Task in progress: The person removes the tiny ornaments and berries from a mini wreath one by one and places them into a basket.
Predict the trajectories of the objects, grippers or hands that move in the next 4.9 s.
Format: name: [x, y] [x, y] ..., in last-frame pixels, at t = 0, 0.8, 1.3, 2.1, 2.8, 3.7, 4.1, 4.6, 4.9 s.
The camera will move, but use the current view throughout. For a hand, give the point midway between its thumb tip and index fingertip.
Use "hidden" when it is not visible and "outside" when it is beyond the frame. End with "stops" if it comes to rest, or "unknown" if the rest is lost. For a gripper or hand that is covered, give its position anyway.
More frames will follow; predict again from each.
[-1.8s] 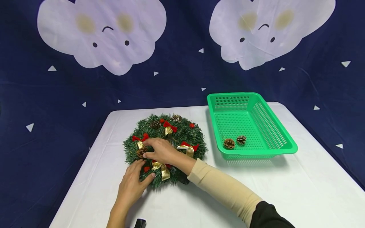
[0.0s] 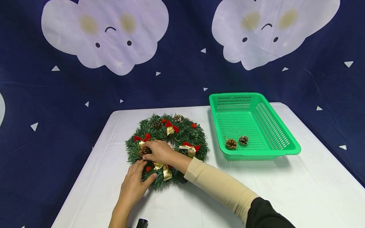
brown pine cone: [145, 151] [149, 147] [154, 143] [165, 134] [180, 125] [198, 120] [204, 120] [216, 120] [221, 121]
right hand: [142, 152] [146, 148] [152, 144] [163, 134] [179, 125] [196, 120] [203, 119] [214, 119] [220, 120]

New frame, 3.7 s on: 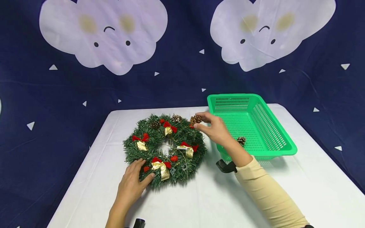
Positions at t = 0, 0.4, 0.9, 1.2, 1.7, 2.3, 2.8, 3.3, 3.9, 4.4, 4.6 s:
brown pine cone: [196, 120] [202, 120] [214, 121] [219, 122] [224, 124] [227, 126] [231, 128] [233, 129] [234, 131] [228, 135] [228, 135]
right hand: [194, 120] [201, 120] [212, 119] [218, 121] [223, 123] [226, 124] [230, 127] [231, 128] [233, 130] [234, 128] [233, 126]

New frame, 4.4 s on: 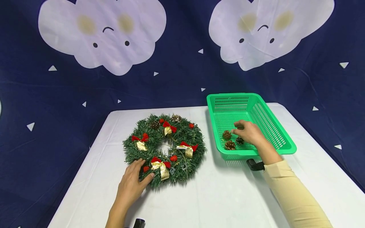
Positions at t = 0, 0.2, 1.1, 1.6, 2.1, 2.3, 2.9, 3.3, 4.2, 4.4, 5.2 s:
right hand: [233, 127] [232, 126] [213, 121] [203, 118] [195, 117] [192, 116] [184, 115] [180, 113] stops

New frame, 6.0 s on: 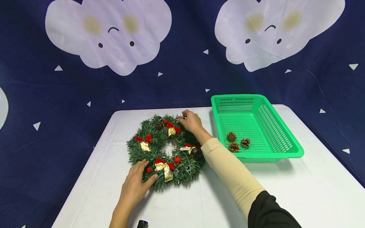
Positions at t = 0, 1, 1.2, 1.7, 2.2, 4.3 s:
white-tipped pine cone: [180, 118] [181, 118] [180, 117] [179, 115] [180, 113] [210, 117]
right hand: [180, 116] [180, 118] [180, 117] [178, 114] [178, 112] [210, 117]

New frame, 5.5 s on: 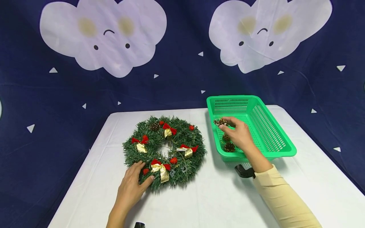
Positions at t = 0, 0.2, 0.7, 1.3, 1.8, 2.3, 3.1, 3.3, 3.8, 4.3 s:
white-tipped pine cone: [221, 122] [225, 123] [228, 124] [230, 125] [233, 126] [235, 129] [233, 140] stops
right hand: [222, 122] [225, 122] [229, 123] [230, 124] [233, 126] [235, 129] [235, 129] [235, 127] [220, 124] [209, 123]

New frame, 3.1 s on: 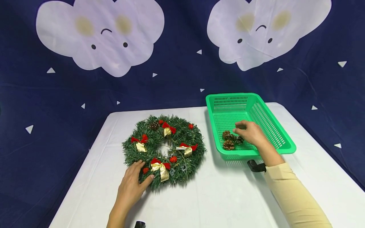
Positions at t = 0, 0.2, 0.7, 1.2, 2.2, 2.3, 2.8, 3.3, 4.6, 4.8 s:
right hand: [235, 127] [234, 125] [220, 122] [208, 122] [183, 123] [181, 122] [176, 120] [171, 119] [159, 118] [158, 119]

